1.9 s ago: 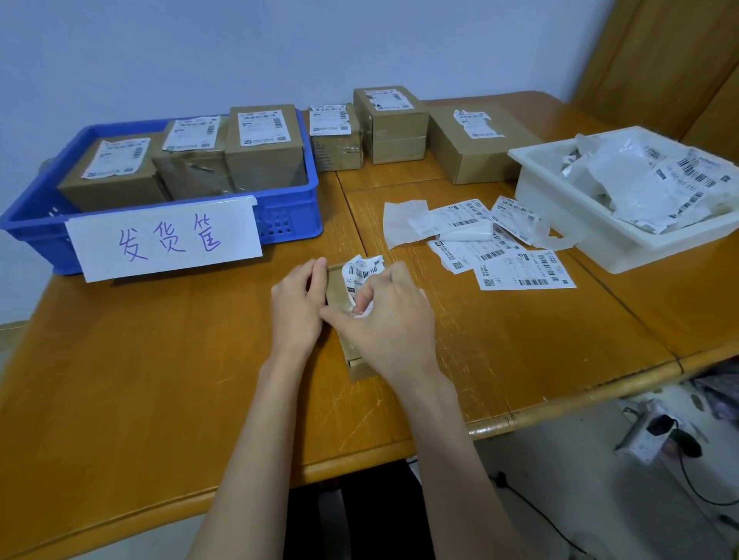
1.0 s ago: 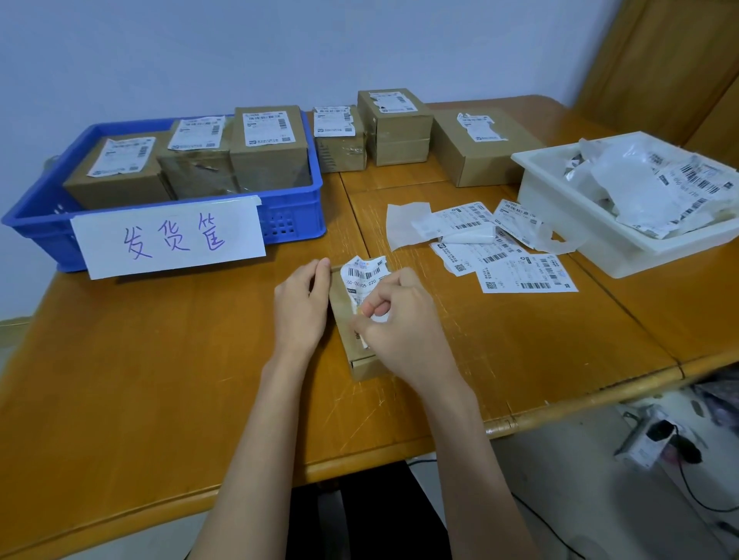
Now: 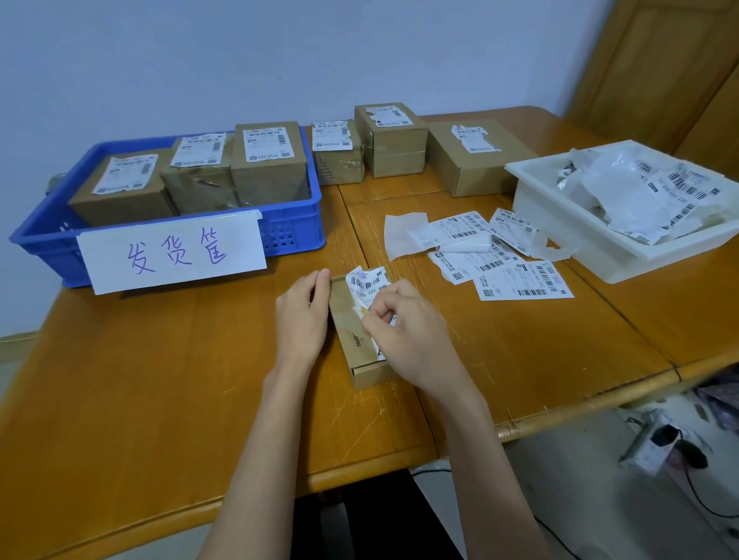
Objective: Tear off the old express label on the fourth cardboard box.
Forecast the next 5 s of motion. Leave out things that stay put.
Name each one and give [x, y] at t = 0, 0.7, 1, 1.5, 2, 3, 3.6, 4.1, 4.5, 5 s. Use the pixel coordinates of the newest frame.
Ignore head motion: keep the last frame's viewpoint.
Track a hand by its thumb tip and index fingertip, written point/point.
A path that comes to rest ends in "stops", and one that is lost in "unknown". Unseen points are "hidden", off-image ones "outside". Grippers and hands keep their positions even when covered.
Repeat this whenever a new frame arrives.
small flat cardboard box: [365, 333] [367, 331] [367, 332] [366, 334] [368, 333] [367, 333] [359, 328] [352, 321] stops
wrinkled old express label: [369, 296] [375, 299] [372, 298] [372, 301] [371, 302] [366, 300] [364, 301] [356, 293] [355, 297] [354, 290]
left hand: [327, 271]/[332, 303] [326, 270]/[332, 300] [326, 270]/[330, 302] [326, 271]/[331, 302] [326, 271]/[331, 304] [327, 272]/[336, 295] [312, 265]/[337, 280] [321, 274]/[327, 259] stops
right hand: [363, 317]/[370, 332] [362, 338]/[377, 336] [368, 325]/[385, 336] [366, 347]/[386, 335] [378, 323]/[402, 336] [382, 320]/[395, 336] [363, 362]/[378, 340] [364, 319]/[366, 324] [352, 345]/[365, 320] [371, 296]/[367, 289]

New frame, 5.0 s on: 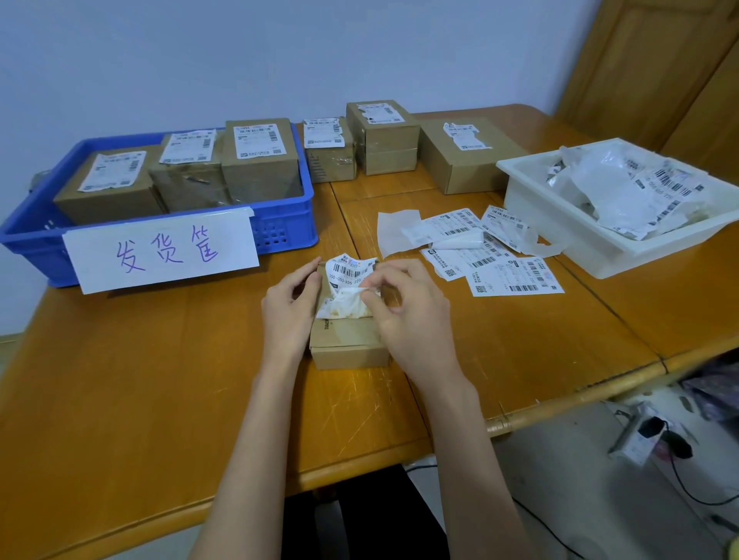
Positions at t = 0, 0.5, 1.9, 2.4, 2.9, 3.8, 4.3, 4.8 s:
wrinkled old express label: [348, 288] [347, 288] [351, 279] [358, 274] [354, 274] [359, 266] [386, 240] [369, 265]
right hand: [365, 293]/[361, 286] [370, 296]/[371, 293] [362, 297]/[372, 286] [365, 285]/[379, 274] [365, 284]/[372, 282] [367, 280]/[372, 282] [376, 259]/[381, 262] [372, 273]/[373, 265]

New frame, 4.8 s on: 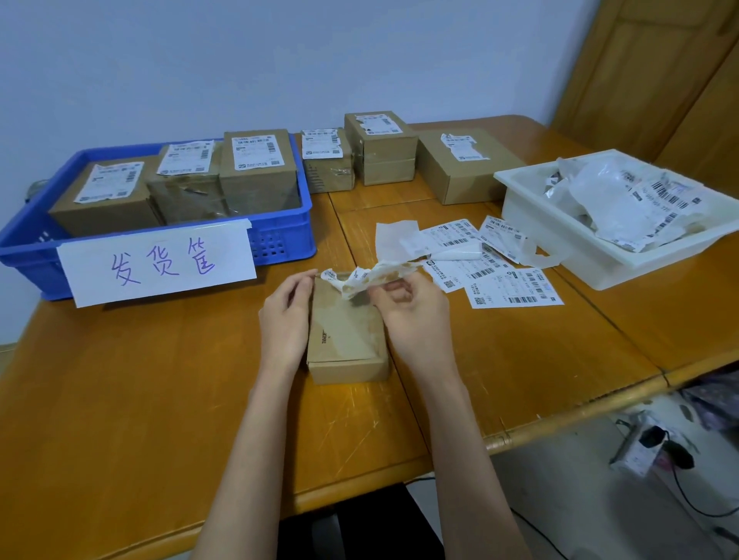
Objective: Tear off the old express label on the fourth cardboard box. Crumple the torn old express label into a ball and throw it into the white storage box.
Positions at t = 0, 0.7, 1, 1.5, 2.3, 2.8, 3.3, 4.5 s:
wrinkled old express label: [367, 277] [617, 164] [640, 187] [638, 189] [647, 189] stops
new express label: [503, 237] [503, 237] [503, 237] [503, 237] [510, 229] [495, 225] [498, 229] [489, 232]
left hand: [306, 276]/[318, 268] [552, 225]/[562, 245] [605, 225]/[600, 258] [587, 235]/[607, 261] [468, 241]/[476, 238] [499, 218]/[487, 221] [483, 232]/[479, 224] [462, 224]/[481, 230]
right hand: [370, 285]/[371, 277] [653, 195]/[640, 161] [649, 197]/[651, 189] [642, 201]/[645, 196] [518, 246]/[511, 245] [493, 257]/[498, 252] [510, 243]/[503, 244] [483, 227]/[485, 234]

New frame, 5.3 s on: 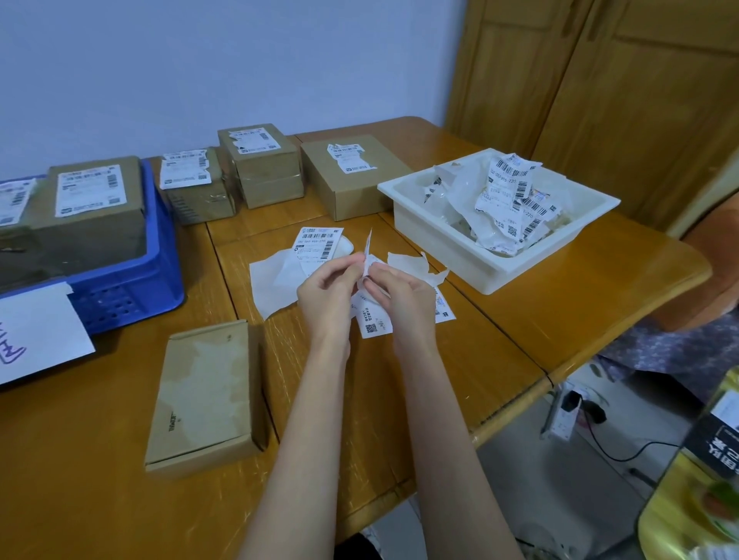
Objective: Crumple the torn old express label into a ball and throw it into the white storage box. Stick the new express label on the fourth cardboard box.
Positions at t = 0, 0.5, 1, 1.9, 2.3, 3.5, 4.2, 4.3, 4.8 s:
new express label: [366, 256] [371, 260] [329, 258] [293, 248] [303, 253] [200, 338] [200, 369] [200, 370] [208, 367]
translucent label backing paper: hidden hidden [392, 271] [395, 295] stops
left hand: [357, 263]/[357, 253] [363, 262]/[364, 254] [293, 261]/[299, 258] [259, 260]/[258, 252] [279, 240]/[274, 237] [176, 324]/[185, 335] [180, 350]/[152, 362] stops
right hand: [362, 272]/[364, 263] [376, 264]/[360, 274] [419, 288]/[405, 286] [423, 264]/[420, 249] [312, 258]/[313, 259] [222, 325]/[218, 317] [215, 352]/[213, 341] [222, 354]/[217, 344] [221, 352]/[245, 313]

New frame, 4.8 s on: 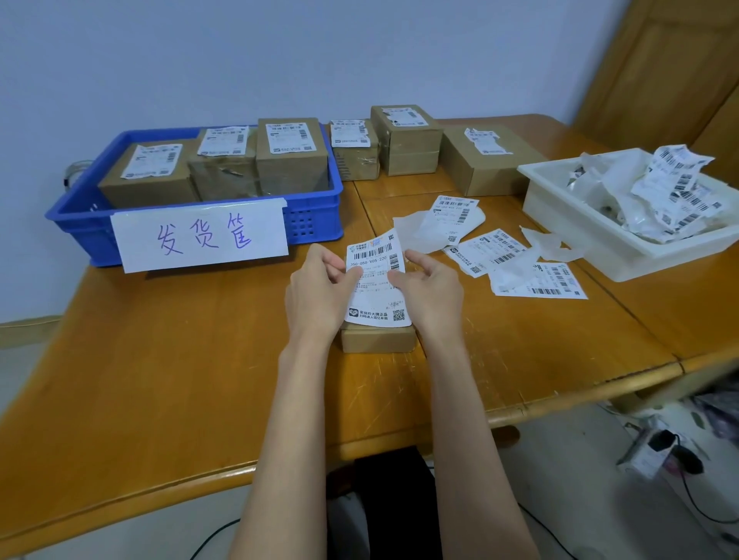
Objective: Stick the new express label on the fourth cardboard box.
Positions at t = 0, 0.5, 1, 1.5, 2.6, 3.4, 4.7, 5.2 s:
left hand: [360, 264]/[342, 265] [361, 268]/[343, 267] [362, 267]/[343, 239] [365, 246]/[365, 262] [363, 243]/[367, 261] [373, 259]/[356, 260] [375, 310]/[357, 276] [377, 311]/[362, 275]
right hand: [389, 270]/[406, 247] [391, 270]/[414, 243] [385, 285]/[407, 252] [391, 248]/[394, 262] [377, 242]/[399, 261] [381, 249]/[395, 261] [395, 294]/[407, 268] [376, 319]/[403, 271]

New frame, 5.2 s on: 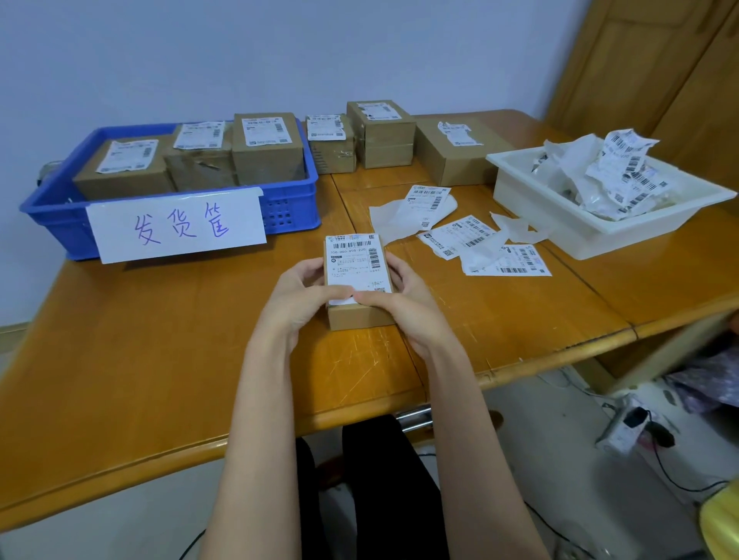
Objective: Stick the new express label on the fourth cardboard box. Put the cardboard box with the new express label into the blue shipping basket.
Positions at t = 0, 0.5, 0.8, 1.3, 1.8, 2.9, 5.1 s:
small flat cardboard box: [358, 283] [358, 282] [357, 281] [350, 288] [353, 286] [156, 121] hidden
new express label: [356, 268] [355, 267] [355, 266] [348, 275] [348, 273] [150, 108] hidden
left hand: [352, 290]/[338, 258] [352, 271]/[334, 256] [340, 276]/[331, 257] [329, 236]/[322, 250] [321, 236]/[318, 252] [160, 134]/[137, 129] [442, 146]/[427, 164]
right hand: [351, 298]/[378, 254] [373, 277]/[384, 261] [380, 271]/[382, 260] [336, 241]/[366, 245] [375, 227]/[369, 243] [174, 113]/[208, 132] [468, 141]/[501, 148]

